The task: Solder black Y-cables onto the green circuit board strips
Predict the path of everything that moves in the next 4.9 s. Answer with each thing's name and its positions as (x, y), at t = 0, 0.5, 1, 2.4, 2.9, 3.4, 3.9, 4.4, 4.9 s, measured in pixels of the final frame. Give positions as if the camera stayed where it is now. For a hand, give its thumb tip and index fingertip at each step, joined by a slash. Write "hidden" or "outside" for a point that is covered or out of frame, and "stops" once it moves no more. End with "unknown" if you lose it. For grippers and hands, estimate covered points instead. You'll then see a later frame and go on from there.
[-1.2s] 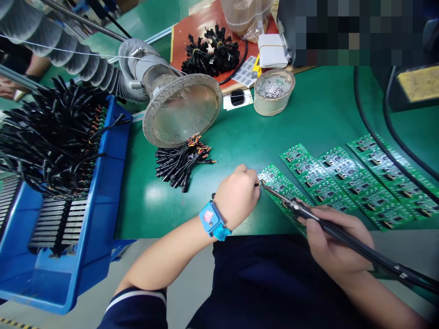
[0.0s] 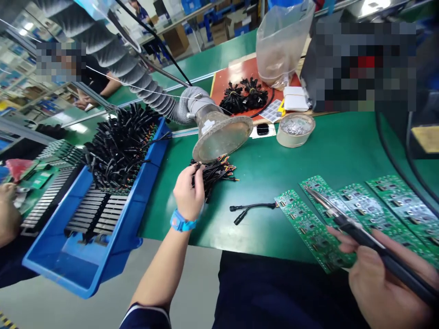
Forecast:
black soldering iron: (370, 245) (338, 231) (341, 234) (384, 276) (375, 276) (378, 264) (375, 263) stops
black Y-cable: (196, 173) (292, 232) (287, 241) (277, 217) stops
left hand: (205, 174)/(208, 168) (300, 236)/(298, 241) (305, 231)/(293, 222) (282, 222)/(280, 210) stops
right hand: (346, 245)/(367, 232) (309, 226)/(315, 205) (306, 228)/(317, 211) (338, 259)/(347, 251) (331, 255)/(338, 245) (343, 256)/(356, 248) (332, 252)/(340, 237) (331, 251)/(340, 235) (334, 252)/(345, 236)

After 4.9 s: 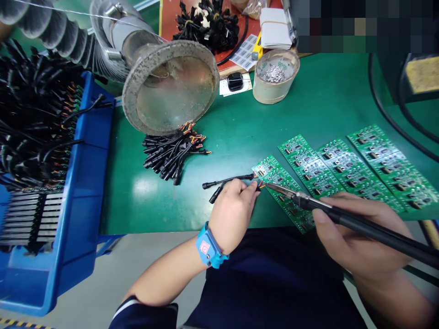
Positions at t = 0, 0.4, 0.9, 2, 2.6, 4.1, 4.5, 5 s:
black soldering iron: (352, 221) (359, 216) (353, 214) (366, 222) (351, 251) (347, 250) (345, 252) (353, 250)
black Y-cable: (255, 189) (255, 189) (256, 188) (250, 187) (257, 193) (260, 190) (254, 190) (245, 192)
left hand: (258, 193)/(256, 182) (258, 193)/(257, 181) (257, 192)/(257, 181) (255, 196)/(253, 181) (261, 194)/(265, 188) (266, 195)/(268, 192) stops
right hand: (311, 216)/(325, 200) (318, 210)/(337, 197) (310, 209)/(323, 193) (327, 218)/(345, 209) (320, 239)/(335, 231) (314, 237)/(329, 232) (308, 237)/(321, 230) (323, 238)/(348, 232)

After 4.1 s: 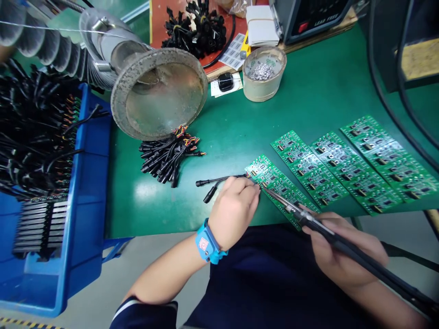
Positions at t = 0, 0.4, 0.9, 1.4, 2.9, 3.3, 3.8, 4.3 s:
black soldering iron: (340, 244) (338, 246) (346, 243) (330, 218) (323, 200) (363, 219) (359, 249) (349, 246)
black Y-cable: (252, 188) (246, 187) (238, 186) (229, 185) stops
black Y-cable: hidden hidden hidden (174, 159) (256, 217) (253, 197) (263, 195) (263, 194)
left hand: (259, 193)/(262, 190) (260, 191)/(261, 191) (261, 191)/(261, 191) (180, 158)/(177, 153) (266, 196)/(264, 193) (253, 201)/(262, 188) (264, 201)/(270, 189) (264, 199)/(267, 190)
right hand: (309, 232)/(321, 227) (303, 232)/(313, 226) (318, 234)/(339, 226) (314, 223)/(320, 218) (291, 192)/(296, 173) (328, 215)/(349, 199) (325, 237)/(325, 227) (316, 234)/(319, 228)

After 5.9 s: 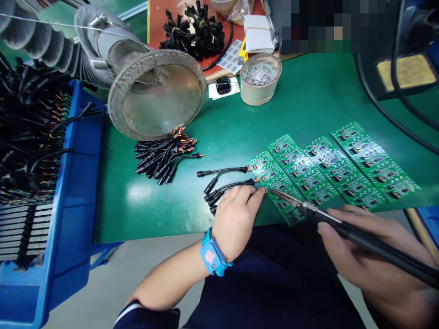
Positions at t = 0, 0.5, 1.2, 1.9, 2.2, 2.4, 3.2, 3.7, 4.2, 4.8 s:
black soldering iron: (350, 232) (347, 233) (360, 236) (331, 241) (330, 238) (328, 238) (336, 229) (334, 236) (328, 238) (329, 238)
green circuit board strip: (276, 185) (276, 185) (276, 185) (268, 183) (268, 182) (267, 181) (263, 180) stops
black Y-cable: hidden hidden (217, 211) (248, 198) (248, 197) (248, 197) (249, 197) (243, 198) (248, 198) (252, 193)
left hand: (258, 201)/(264, 188) (258, 200)/(263, 189) (257, 200)/(260, 188) (253, 198)/(249, 189) (253, 195)/(249, 190) (253, 193)/(249, 191) (251, 193)/(249, 192) (250, 200)/(253, 190) stops
right hand: (319, 223)/(328, 213) (313, 222)/(322, 210) (328, 230)/(340, 226) (304, 233)/(311, 228) (301, 229)/(306, 225) (299, 229)/(305, 222) (307, 224)/(317, 217) (309, 231)/(318, 224) (300, 235)/(307, 225) (304, 232)/(311, 226)

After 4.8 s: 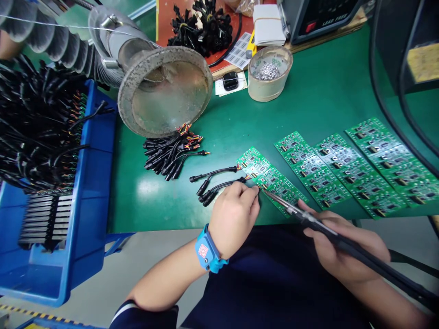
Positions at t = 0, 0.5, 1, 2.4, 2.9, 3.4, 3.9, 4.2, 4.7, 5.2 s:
black soldering iron: (338, 241) (332, 224) (328, 213) (321, 195) (319, 199) (334, 214) (352, 246) (343, 241) (340, 241) (344, 235)
black Y-cable: (257, 192) (252, 188) (247, 184) stops
black Y-cable: hidden hidden (182, 152) (260, 218) (265, 209) (247, 217) (252, 201) (253, 200) stops
left hand: (258, 197)/(259, 190) (255, 192)/(256, 182) (188, 157)/(188, 157) (272, 205)/(279, 217) (279, 213)/(275, 210) (262, 203)/(254, 196) (259, 201)/(259, 193) stops
right hand: (311, 234)/(319, 228) (308, 221)/(312, 219) (307, 217)/(318, 208) (283, 199)/(296, 176) (281, 201)/(290, 178) (296, 204)/(312, 193) (318, 238)/(328, 237) (310, 233)/(316, 232) (310, 233)/(315, 233) (315, 229)/(324, 223)

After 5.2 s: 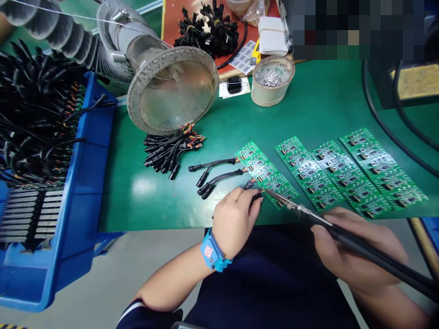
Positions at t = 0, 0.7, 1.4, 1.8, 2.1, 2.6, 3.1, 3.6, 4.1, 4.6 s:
black soldering iron: (340, 233) (337, 231) (341, 225) (338, 224) (346, 223) (333, 215) (322, 214) stops
green circuit board strip: (266, 175) (266, 175) (266, 175) (266, 175) (266, 175) (266, 173) (259, 169) stops
black Y-cable: (248, 185) (248, 185) (248, 185) (248, 185) (248, 185) (248, 185) (236, 186) (224, 187) (211, 189) (210, 191)
black Y-cable: (254, 198) (256, 195) (257, 194) (256, 193) (259, 192) (258, 194) (235, 217) (251, 189) (246, 193) (245, 185)
left hand: (259, 200)/(258, 192) (259, 199)/(258, 188) (258, 198)/(257, 187) (259, 198)/(256, 186) (258, 196)/(254, 189) (256, 204)/(257, 186) (250, 190)/(251, 192) (253, 192)/(250, 188) (259, 189)/(255, 186) (259, 191)/(255, 191)
right hand: (312, 228)/(322, 222) (308, 225)/(316, 218) (309, 220)/(323, 210) (308, 219)/(319, 208) (316, 220)/(330, 210) (303, 212)/(319, 196) (293, 204)/(302, 191) (294, 204)/(304, 192) (291, 205)/(301, 192) (291, 206)/(298, 193)

